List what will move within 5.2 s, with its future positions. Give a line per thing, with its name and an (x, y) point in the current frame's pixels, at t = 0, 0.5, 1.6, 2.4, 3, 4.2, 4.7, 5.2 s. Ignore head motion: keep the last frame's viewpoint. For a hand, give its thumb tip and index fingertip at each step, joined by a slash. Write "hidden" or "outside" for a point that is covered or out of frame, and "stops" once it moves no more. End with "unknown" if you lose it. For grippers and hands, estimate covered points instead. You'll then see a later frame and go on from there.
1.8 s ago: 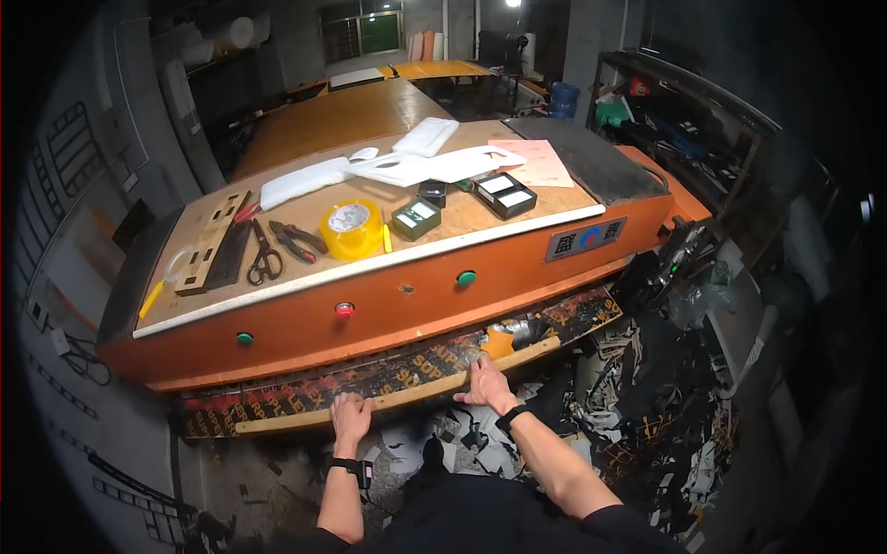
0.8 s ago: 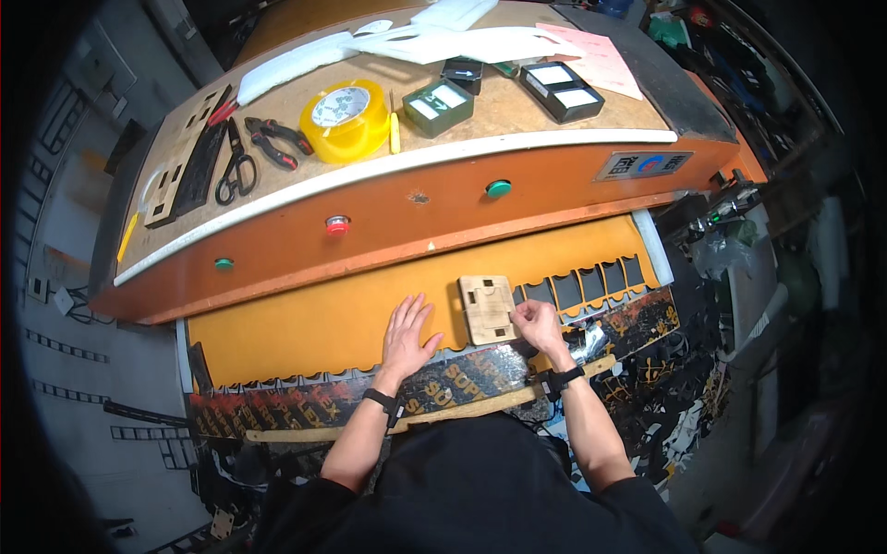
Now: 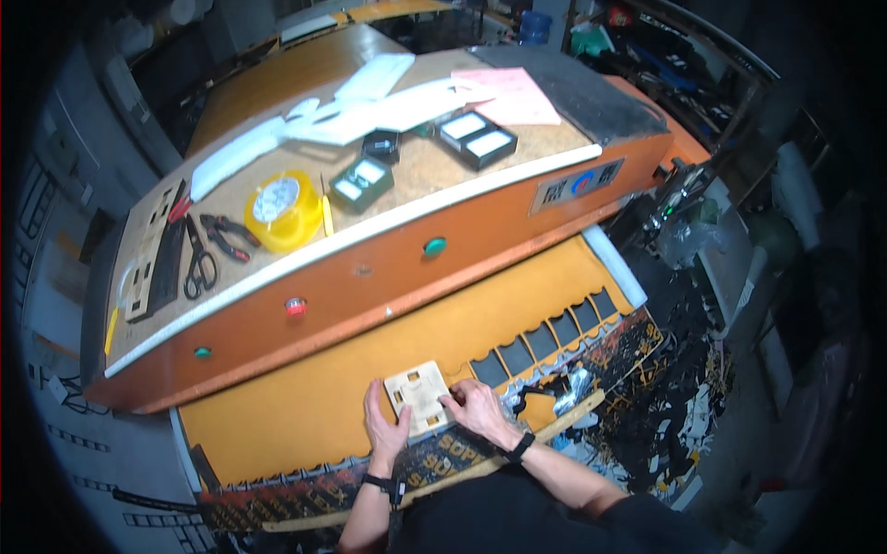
square wooden cutting die: (419, 399) (426, 395) (414, 392) (434, 392) (430, 395) (425, 399) (409, 329) (409, 329)
sliding press tray with wooden handle: (437, 446) (437, 446) (437, 446) (437, 446) (437, 446) (437, 446) (441, 425) (399, 373)
yellow cut piece: (460, 378) (463, 382) (532, 386) stops
left hand: (406, 409)/(372, 382) (408, 406)/(382, 383) (420, 421)/(380, 380) (433, 430)/(401, 383) (428, 430)/(396, 384) (429, 431)/(396, 384) (412, 418)/(369, 372) (375, 403)/(368, 394)
right hand: (446, 396)/(459, 393) (457, 393)/(484, 375) (511, 393)/(521, 367) (467, 418)/(463, 372) (465, 420)/(458, 373) (463, 419)/(459, 374) (456, 407)/(463, 365) (428, 406)/(438, 382)

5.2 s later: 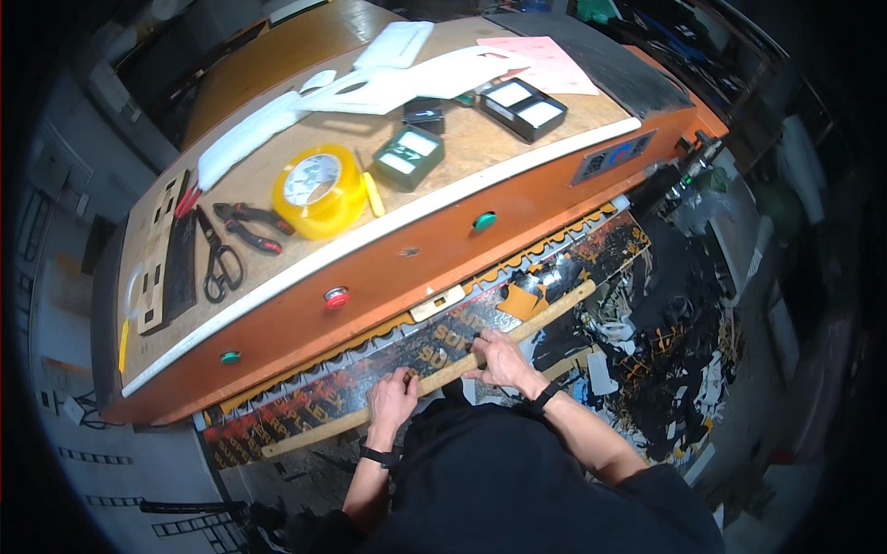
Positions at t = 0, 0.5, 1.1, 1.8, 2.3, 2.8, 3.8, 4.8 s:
square wooden cutting die: (438, 302) (438, 302) (438, 302) (438, 302) (438, 302) (472, 352) (431, 377) (416, 377)
sliding press tray with wooden handle: (437, 346) (395, 337) (403, 348) (423, 356) (453, 388) (470, 422) stops
yellow cut piece: hidden hidden hidden hidden hidden hidden (472, 359) (560, 372)
left hand: (413, 379)/(405, 370) (281, 361)/(283, 363) (358, 381)/(354, 386) (369, 378)/(347, 379) (399, 362)/(393, 358) (441, 371)/(425, 341) (416, 378)/(401, 355) (426, 406)/(382, 366)
right hand: (467, 378)/(476, 353) (458, 314)/(469, 310) (469, 343)/(474, 323) (471, 354)/(477, 322) (486, 339)/(491, 331) (498, 353)/(504, 349) (476, 369)/(494, 353) (561, 352)/(574, 328)

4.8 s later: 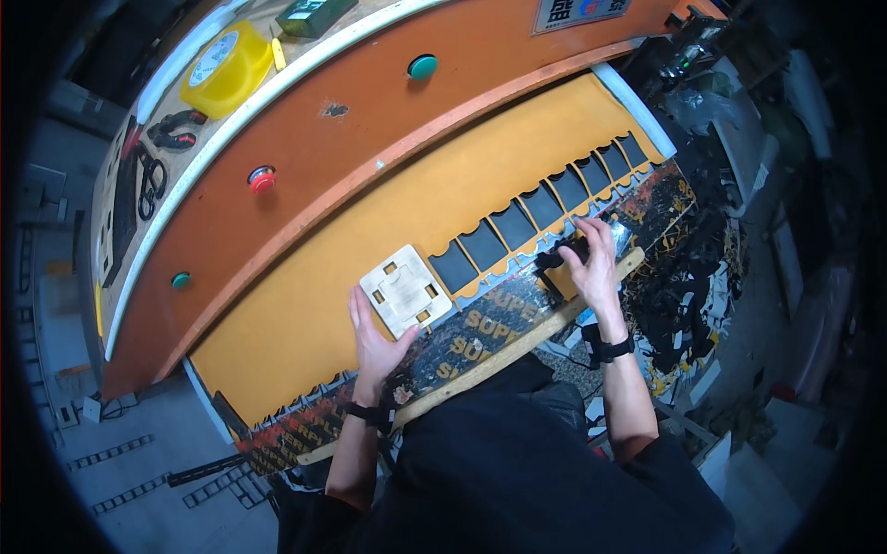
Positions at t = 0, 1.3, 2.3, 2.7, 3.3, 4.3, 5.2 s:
square wooden cutting die: (405, 292) (428, 287) (434, 290) (427, 289) (429, 288) hidden hidden
sliding press tray with wooden handle: (471, 332) (471, 332) (471, 332) (471, 332) (461, 346) (371, 273) (337, 265)
right hand: (563, 252)/(577, 223) (467, 318)/(456, 265) (476, 321)/(466, 266) (466, 321)/(457, 267) (468, 320)/(460, 266) (432, 289)/(440, 261) (401, 261)/(409, 229)

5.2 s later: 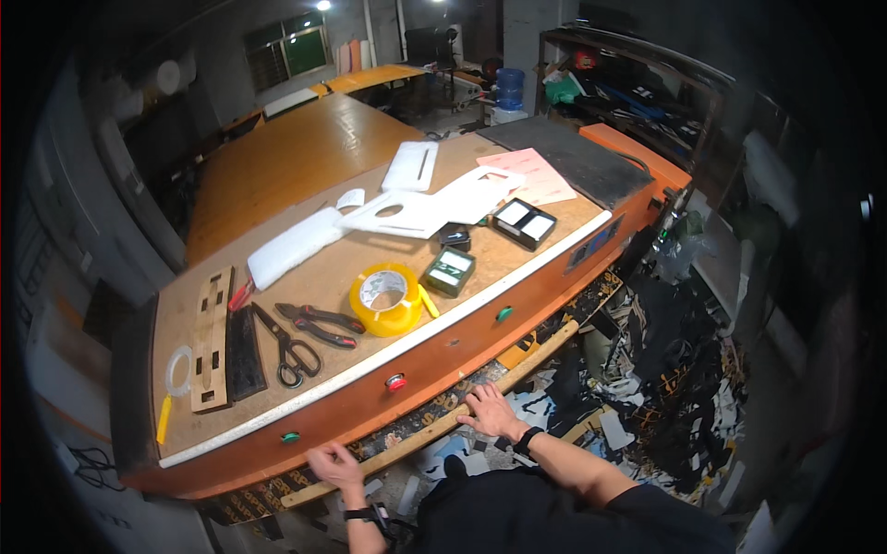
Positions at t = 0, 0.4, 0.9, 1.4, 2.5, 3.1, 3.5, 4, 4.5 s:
square wooden cutting die: hidden hidden (438, 388) (452, 407) (440, 449) (435, 448) (434, 448) (441, 450) (455, 447)
sliding press tray with wooden handle: (430, 413) (445, 425) (470, 429) (485, 463) stops
yellow cut piece: hidden hidden hidden hidden (473, 430) (474, 429) (567, 414) (590, 406) (590, 406)
left hand: (332, 443)/(332, 457) (374, 448)/(362, 450) (383, 466)/(373, 474) (420, 436)/(410, 415) (433, 462)/(405, 439) (429, 461)/(403, 440) (428, 461)/(399, 440) (448, 479)/(408, 445) (452, 483)/(421, 446)
right hand: (458, 418)/(463, 396) (464, 418)/(463, 392) (474, 432)/(476, 413) (475, 399)/(478, 396) (475, 436)/(495, 419) (469, 438)/(478, 421) (564, 411)/(585, 386) (472, 470)/(463, 429) (485, 468)/(474, 427)

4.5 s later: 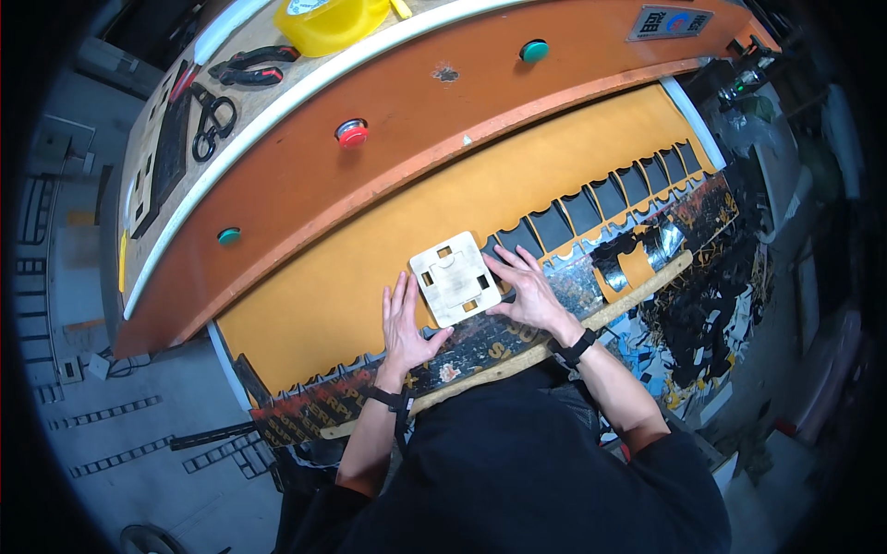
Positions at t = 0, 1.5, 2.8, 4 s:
square wooden cutting die: (456, 280) (454, 279) (408, 217) (408, 217)
sliding press tray with wooden handle: (488, 339) (488, 339) (375, 268) (490, 214)
left hand: (447, 330)/(411, 275) (450, 329)/(413, 277) (220, 286)/(182, 292) (190, 257)/(157, 263)
right hand: (491, 316)/(483, 257) (492, 314)/(484, 257) (458, 292)/(473, 266) (490, 206)/(491, 210)

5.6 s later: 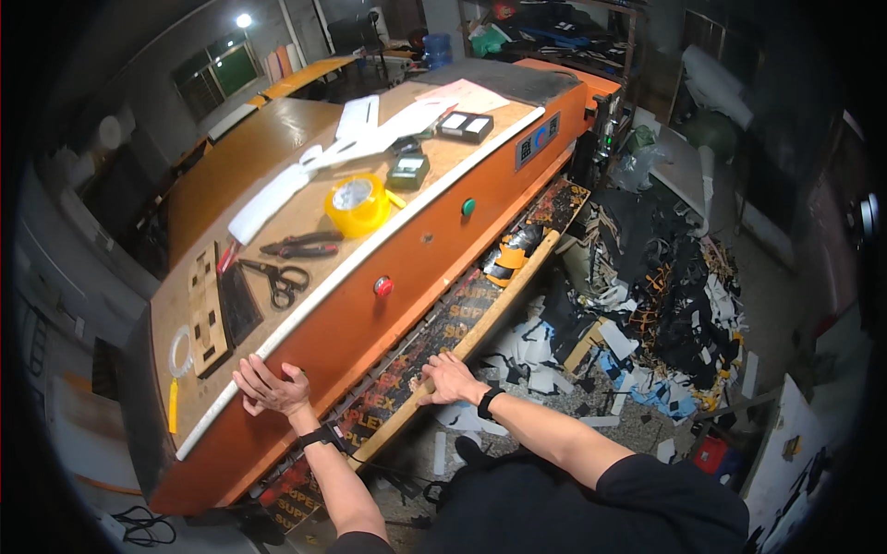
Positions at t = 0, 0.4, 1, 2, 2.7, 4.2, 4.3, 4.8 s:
square wooden cutting die: (415, 322) (415, 322) (436, 345) (429, 379) (432, 378) (439, 371) stops
sliding press tray with wooden handle: (432, 343) (435, 359) (487, 392) stops
yellow cut piece: hidden hidden hidden (462, 355) (461, 358) (552, 312) stops
left hand: (280, 363)/(248, 354) (285, 362)/(258, 347) (420, 387)/(409, 368) (432, 402)/(393, 380) (427, 400)/(392, 378) (459, 423)/(409, 386) stops
right hand: (419, 405)/(426, 377) (438, 387)/(449, 382) (466, 337)/(470, 330) (462, 355)/(478, 341) (461, 364)/(469, 360) (486, 397)/(459, 355) stops

